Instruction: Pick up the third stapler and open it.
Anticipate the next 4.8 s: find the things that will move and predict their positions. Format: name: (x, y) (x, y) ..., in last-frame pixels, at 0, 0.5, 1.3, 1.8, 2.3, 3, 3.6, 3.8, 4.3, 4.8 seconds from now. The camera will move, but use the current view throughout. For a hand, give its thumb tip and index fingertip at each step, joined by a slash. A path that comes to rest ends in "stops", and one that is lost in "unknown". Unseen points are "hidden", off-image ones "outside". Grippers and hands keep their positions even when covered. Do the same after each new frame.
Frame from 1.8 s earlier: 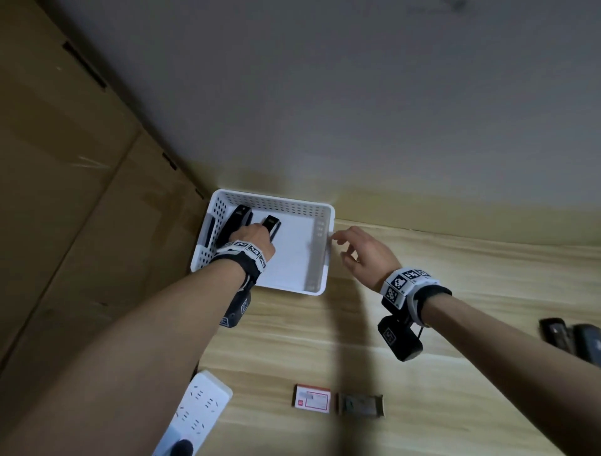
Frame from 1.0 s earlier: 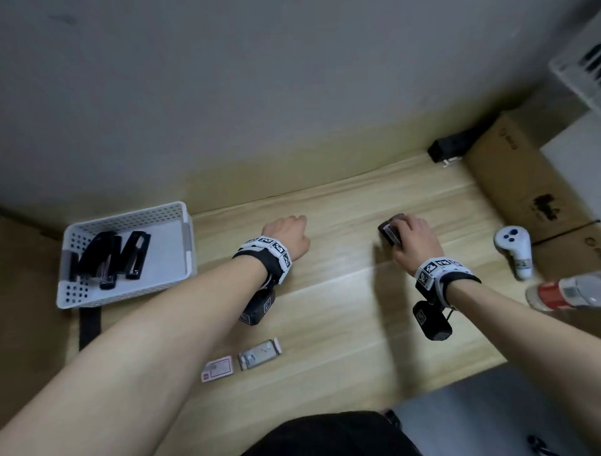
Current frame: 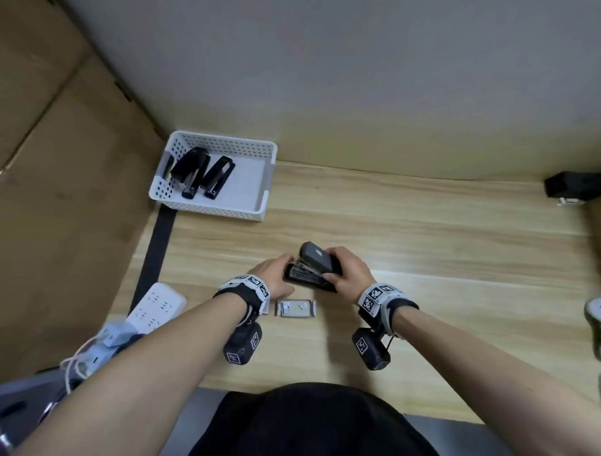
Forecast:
large black stapler: (313, 268) (303, 258) (301, 241) (315, 252) (318, 242) (323, 246) (330, 252) (330, 253) (326, 255) (325, 258)
left hand: (290, 290)/(294, 260) (289, 276)/(289, 246) (271, 245)/(270, 228) (277, 257)/(275, 240) (277, 258)/(276, 237) (280, 261)/(275, 249) (297, 256)/(289, 237) (296, 258)/(288, 239) (289, 266)/(282, 250) (279, 267)/(278, 244)
right hand: (326, 275)/(325, 253) (322, 259)/(324, 237) (327, 248)/(337, 229) (339, 260)/(350, 246) (345, 248)/(348, 235) (354, 258)/(358, 241) (351, 253)/(353, 239) (351, 255)/(356, 245) (346, 262)/(359, 225) (358, 271)/(362, 252)

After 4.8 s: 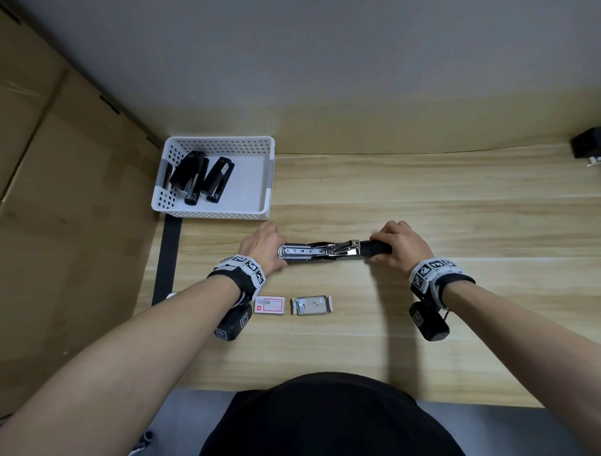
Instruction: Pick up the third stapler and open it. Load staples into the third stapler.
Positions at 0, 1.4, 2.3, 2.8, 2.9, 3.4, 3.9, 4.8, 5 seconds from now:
left hand: (288, 266)/(284, 242) (286, 269)/(291, 268) (274, 305)/(281, 302) (267, 299)/(275, 299) (267, 295)/(275, 295) (283, 284)/(286, 281) (323, 284)/(313, 273) (316, 271)/(315, 277) (305, 274)/(306, 283)
right hand: (370, 261)/(372, 240) (349, 258)/(347, 242) (297, 304)/(301, 306) (302, 282)/(304, 283) (298, 280)/(300, 283) (307, 276)/(303, 277) (362, 286)/(354, 286) (348, 282)/(344, 285) (332, 282)/(330, 280)

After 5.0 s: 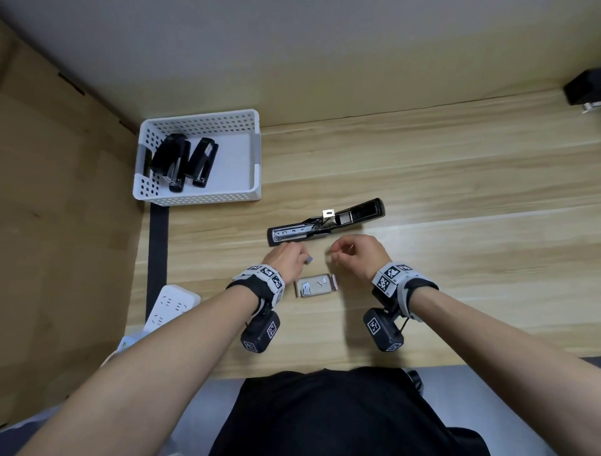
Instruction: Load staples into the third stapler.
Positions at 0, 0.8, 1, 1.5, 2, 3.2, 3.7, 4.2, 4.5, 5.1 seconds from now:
short silver staple strip: (308, 259) (306, 259) (307, 261) (306, 254) (272, 232) (277, 235) hidden hidden hidden hidden
left hand: (304, 251)/(307, 261) (301, 255)/(305, 266) (302, 256)/(306, 265) (305, 261)/(307, 256) (272, 233)/(272, 234) (274, 234)/(276, 234) (269, 242)/(273, 236) (254, 279)/(248, 234) stops
right hand: (333, 256)/(331, 254) (310, 264)/(309, 256) (307, 266)/(308, 260) (307, 255)/(310, 257) (309, 248)/(308, 249) (321, 258)/(316, 262) (303, 257)/(295, 248) (290, 271)/(277, 241) (305, 261)/(300, 233) (305, 286)/(304, 286)

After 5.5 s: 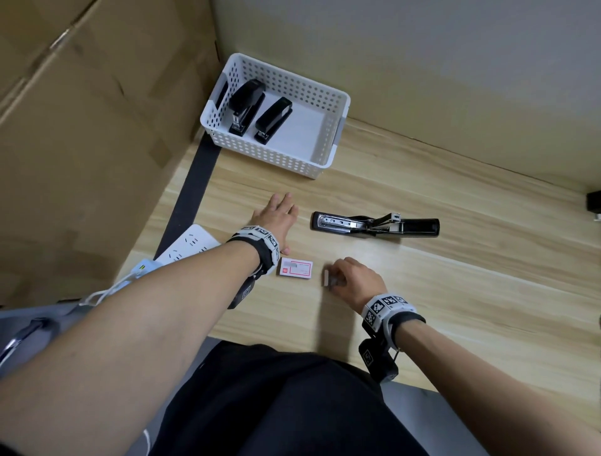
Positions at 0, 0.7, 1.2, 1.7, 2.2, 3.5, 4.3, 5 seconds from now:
short silver staple strip: hidden hidden hidden (329, 251) hidden (335, 253) (334, 218) (332, 217)
left hand: (285, 253)/(293, 206) (285, 253)/(293, 207) (284, 253)/(293, 206) (296, 246)/(301, 215) (294, 263)/(300, 223) (335, 252)/(329, 244) (338, 219)/(328, 216) (335, 218)/(327, 216)
right hand: (332, 285)/(332, 276) (343, 270)/(333, 268) (334, 250)/(326, 245) (337, 253)/(335, 248) (327, 255)/(325, 252) (371, 262)/(365, 261) (364, 249)/(358, 249) (360, 253)/(354, 252)

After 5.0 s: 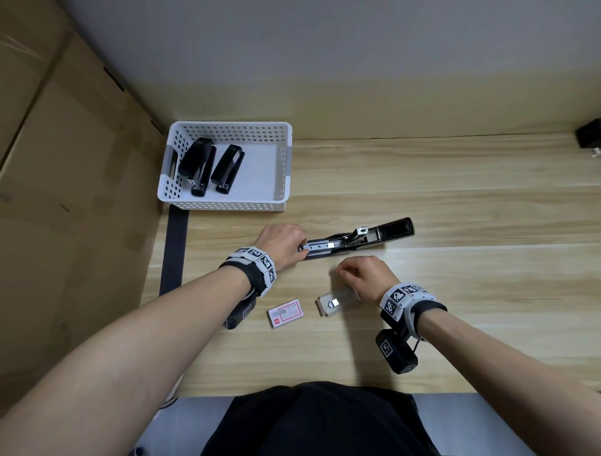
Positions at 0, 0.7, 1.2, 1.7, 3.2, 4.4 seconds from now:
short silver staple strip: hidden hidden hidden hidden (309, 278) (313, 265)
left hand: (308, 246)/(301, 246) (293, 252)/(289, 247) (280, 261)/(281, 255) (282, 262)/(286, 264) (280, 291)/(284, 289) (314, 264)/(310, 261)
right hand: (343, 273)/(338, 273) (323, 273)/(303, 253) (322, 279)/(301, 260) (344, 276)/(328, 256) (310, 281)/(318, 278) (354, 271)/(356, 276)

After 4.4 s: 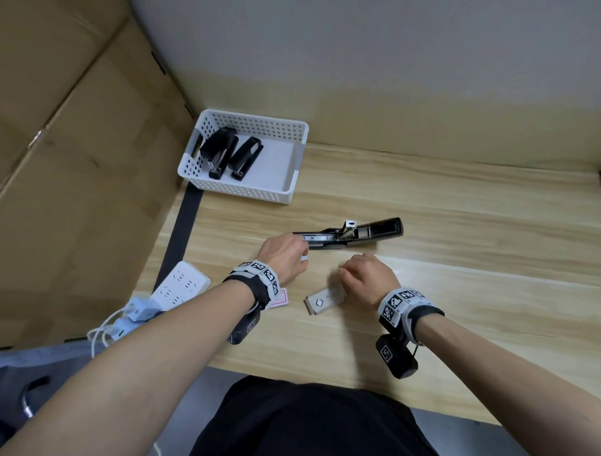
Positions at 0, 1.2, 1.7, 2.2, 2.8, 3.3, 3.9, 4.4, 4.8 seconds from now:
short silver staple strip: hidden hidden hidden hidden hidden hidden (301, 271) (298, 245) (302, 238)
left hand: (306, 256)/(303, 254) (290, 245)/(286, 242) (288, 242)/(286, 242) (295, 282)/(298, 280) (291, 275)/(295, 275) (273, 264)/(278, 265) (302, 272)/(302, 263) (297, 243)/(294, 241) (301, 237)/(297, 237)
right hand: (342, 269)/(344, 275) (307, 262)/(298, 253) (325, 266)/(319, 260) (316, 307)/(325, 299) (319, 281)/(319, 282) (308, 282)/(305, 273) (324, 267)/(321, 265) (326, 261)/(320, 258) (324, 257)/(321, 256)

